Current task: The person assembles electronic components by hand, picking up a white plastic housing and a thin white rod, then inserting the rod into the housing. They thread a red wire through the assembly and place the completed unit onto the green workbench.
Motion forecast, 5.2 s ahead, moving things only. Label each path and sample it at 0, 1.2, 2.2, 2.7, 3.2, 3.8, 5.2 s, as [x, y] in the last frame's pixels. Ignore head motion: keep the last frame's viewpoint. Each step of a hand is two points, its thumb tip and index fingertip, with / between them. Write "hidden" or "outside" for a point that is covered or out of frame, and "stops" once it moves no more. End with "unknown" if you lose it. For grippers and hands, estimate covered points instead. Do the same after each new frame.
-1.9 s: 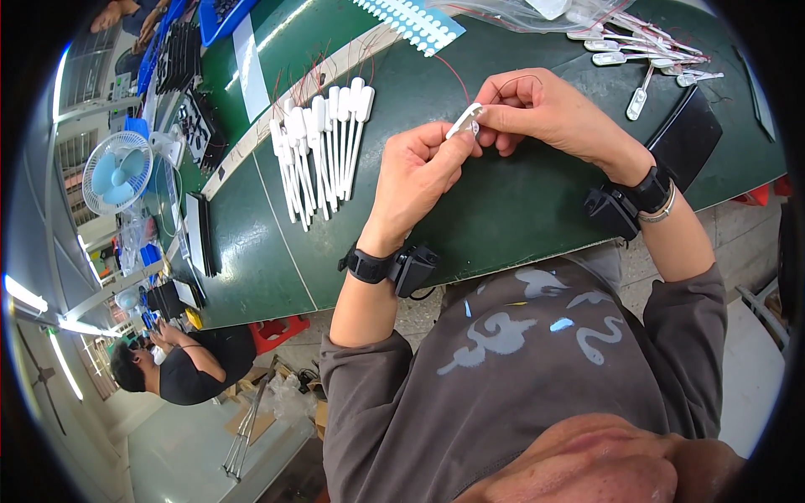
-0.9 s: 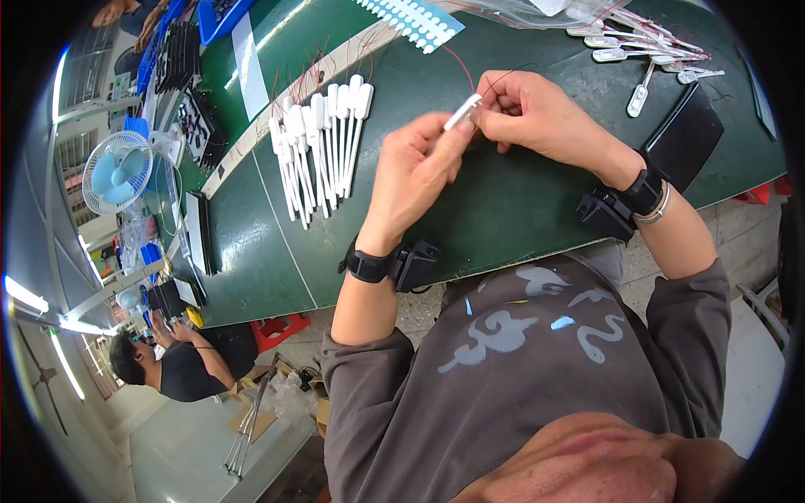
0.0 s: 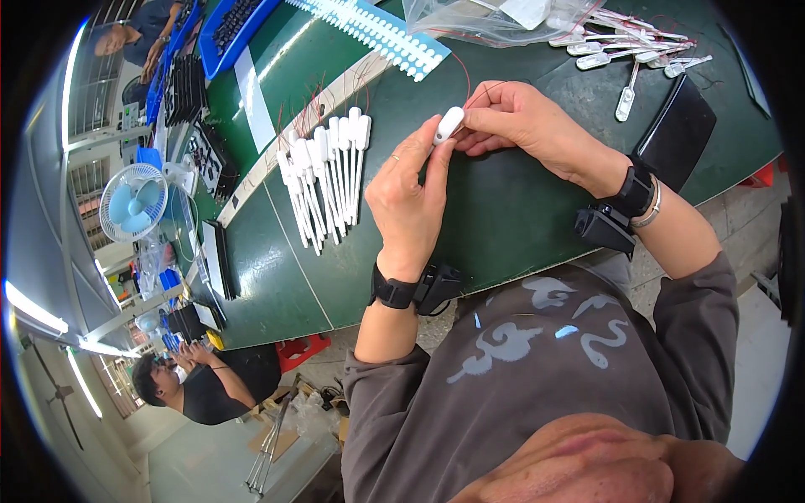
white plastic housing cover with long stem: [447, 126] [442, 137] [442, 144] [448, 134] [444, 147] [433, 132] [419, 139]
white stemmed housing half with red wires: [457, 130] [447, 141] [446, 149] [450, 139] [447, 151] [435, 134] [420, 142]
left hand: [445, 146]/[435, 124] [439, 156]/[427, 133] [440, 165]/[432, 141] [436, 154]/[426, 128] [445, 163]/[429, 144] [411, 153]/[397, 139] [343, 145]/[357, 120]
right hand: [463, 113]/[464, 122] [462, 122]/[455, 127] [460, 143]/[443, 133] [461, 138]/[442, 125] [467, 149]/[445, 130] [474, 97]/[459, 115] [470, 147]/[459, 144]

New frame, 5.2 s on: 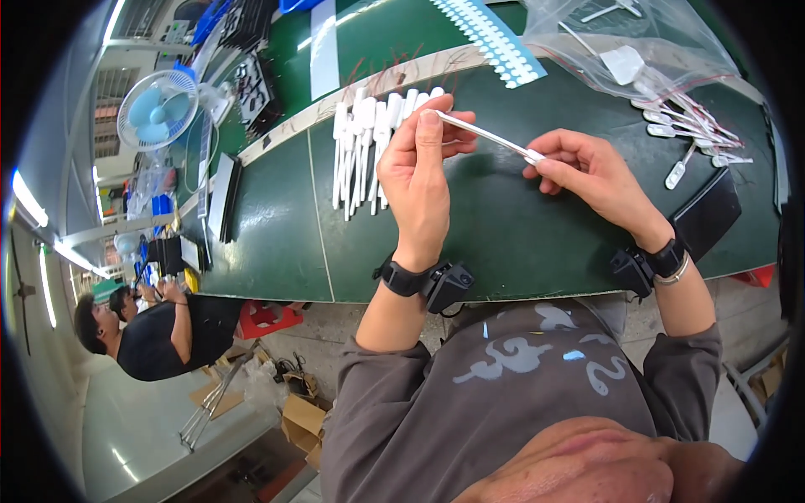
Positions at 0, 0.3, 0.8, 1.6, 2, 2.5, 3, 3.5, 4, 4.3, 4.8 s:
left hand: [428, 115]/[443, 98] [412, 112]/[435, 98] [420, 115]/[438, 101] [482, 136]/[477, 109] [515, 158]/[512, 139] [509, 154]/[511, 142] [506, 151]/[510, 142] [512, 152]/[519, 142] [520, 165]/[517, 143] [520, 169]/[517, 142] [517, 160]/[516, 141]

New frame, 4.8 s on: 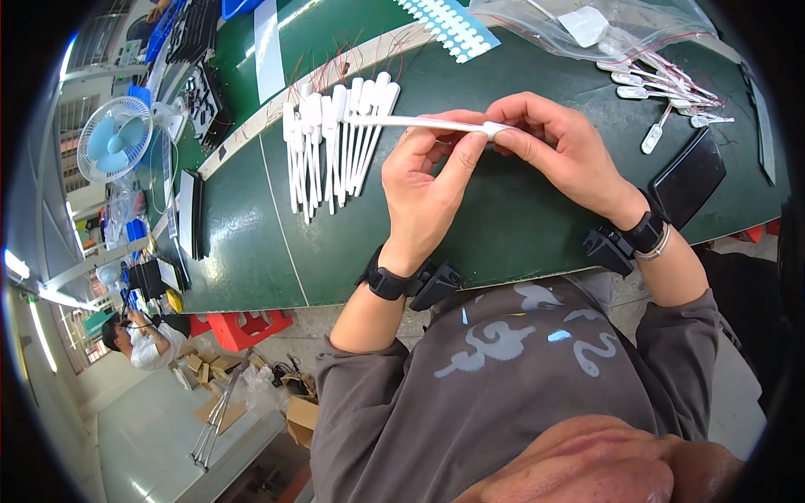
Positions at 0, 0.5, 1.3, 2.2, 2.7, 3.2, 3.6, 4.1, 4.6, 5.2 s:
white plastic housing cover with long stem: [443, 123] [455, 122] [451, 123] [461, 136] [507, 77] [541, 99] [544, 100] [531, 98] [539, 108] [514, 110]
white stemmed housing half with red wires: [443, 126] [455, 123] [451, 124] [461, 138] [507, 77] [541, 101] [544, 101] [531, 100] [540, 109] [514, 112]
left hand: [478, 139]/[476, 119] [457, 126]/[455, 104] [440, 125]/[438, 104] [449, 135]/[457, 121] [492, 149]/[486, 138] [489, 149]/[473, 140] [496, 158]/[477, 151] [497, 144]/[472, 138] [511, 155]/[489, 154] [508, 154]/[490, 143]
right hand: [502, 139]/[489, 124] [507, 143]/[493, 122] [497, 149]/[477, 137] [502, 163]/[486, 172] [512, 113]/[488, 106] [514, 130]/[499, 121] [517, 138]/[502, 123] [524, 121]/[500, 104] [517, 147]/[481, 133] [525, 107]/[493, 127]

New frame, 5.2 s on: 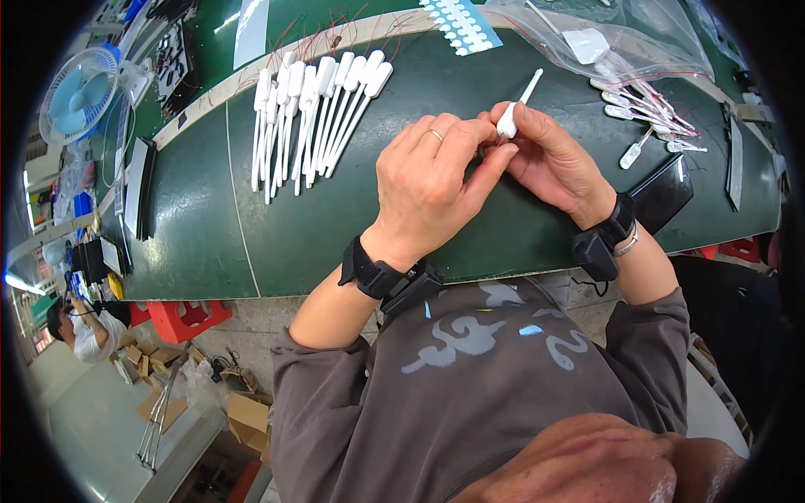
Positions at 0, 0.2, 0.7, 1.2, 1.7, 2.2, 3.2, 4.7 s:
white plastic housing cover with long stem: [516, 109] [517, 110] [518, 108] [517, 108] [515, 113] [520, 116] [521, 117] [564, 131]
white stemmed housing half with red wires: [516, 111] [517, 111] [518, 109] [517, 109] [515, 114] [520, 117] [521, 118] [564, 132]
left hand: [501, 151]/[488, 137] [497, 144]/[488, 133] [484, 139]/[480, 129] [471, 131]/[473, 122] [472, 132]/[472, 129] [476, 139]/[473, 134] [474, 138]/[471, 136] [504, 172]/[494, 155]
right hand: [528, 108]/[489, 122] [526, 103]/[490, 116] [520, 104]/[484, 112] [515, 97]/[487, 114] [514, 101]/[487, 120] [510, 104]/[513, 126] [509, 107]/[498, 133] [520, 170]/[505, 141]

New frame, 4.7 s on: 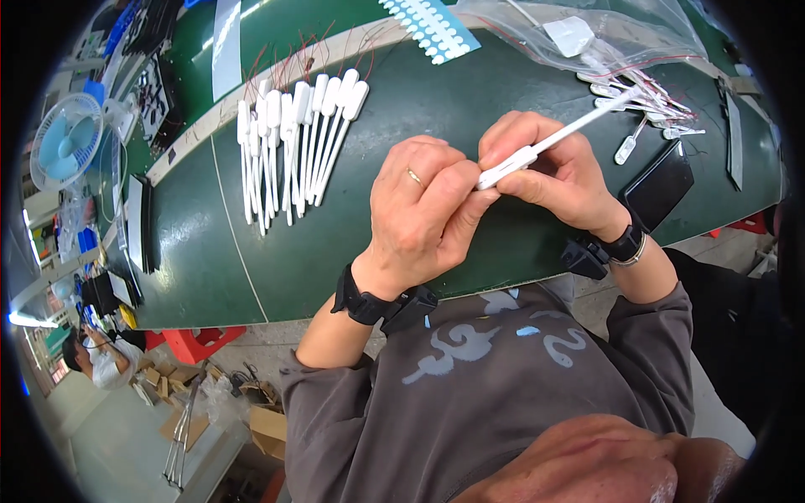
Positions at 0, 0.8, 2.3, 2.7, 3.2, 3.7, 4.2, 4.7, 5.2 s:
white plastic housing cover with long stem: [551, 141] [524, 97] [433, 121] [427, 122] [421, 132] [420, 138] [425, 135] [425, 137] [424, 127]
white stemmed housing half with red wires: [551, 142] [524, 98] [433, 122] [427, 123] [421, 133] [420, 139] [425, 136] [425, 138] [424, 129]
left hand: [491, 188]/[478, 173] [463, 154]/[451, 142] [480, 159]/[471, 139] [471, 159]/[464, 136] [468, 161]/[461, 138] [462, 165]/[460, 144] [461, 166]/[462, 145] [459, 160]/[465, 143] [451, 147]/[458, 152]
right hand: [506, 189]/[489, 158] [503, 137]/[470, 111] [488, 137]/[458, 123] [483, 138]/[456, 126] [478, 143]/[456, 131] [477, 145]/[456, 138] [477, 151]/[456, 150] [476, 143]/[445, 139] [483, 151]/[454, 118]

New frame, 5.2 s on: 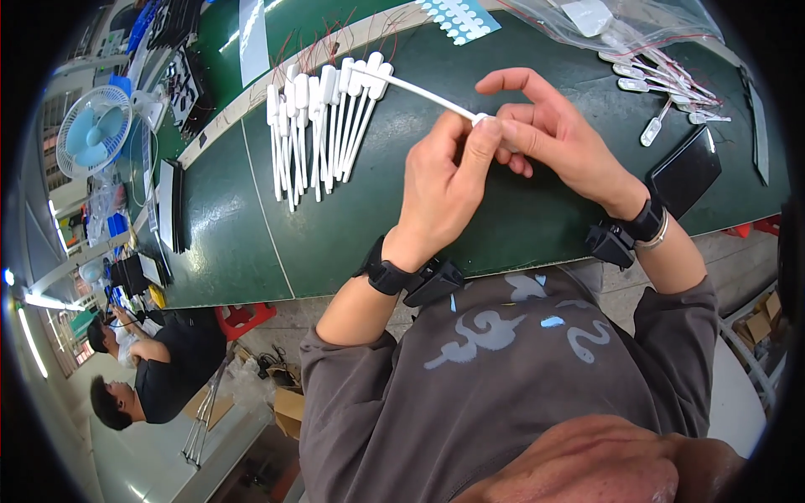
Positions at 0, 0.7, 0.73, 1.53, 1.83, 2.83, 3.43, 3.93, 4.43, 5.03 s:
white plastic housing cover with long stem: [444, 103] [432, 188] [431, 183] [433, 131] [432, 117] [437, 122] [447, 122] [454, 118] [459, 123] [466, 92]
white stemmed housing half with red wires: [444, 104] [432, 189] [431, 185] [433, 131] [432, 117] [437, 122] [447, 122] [454, 118] [459, 123] [466, 92]
left hand: [472, 122]/[479, 128] [506, 173]/[498, 165] [506, 173]/[497, 166] [478, 119]/[482, 149] [460, 106]/[469, 129] [477, 118]/[473, 130] [483, 117]/[479, 132] [385, 87]/[414, 80] [347, 86]/[382, 79] [361, 81]/[380, 87]
right hand: [502, 124]/[474, 94] [512, 168]/[506, 164] [511, 164]/[505, 161] [507, 131]/[509, 149] [507, 128]/[507, 143] [498, 134]/[499, 151] [504, 123]/[507, 144] [503, 119]/[506, 157] [508, 121]/[512, 162] [523, 107]/[502, 104]

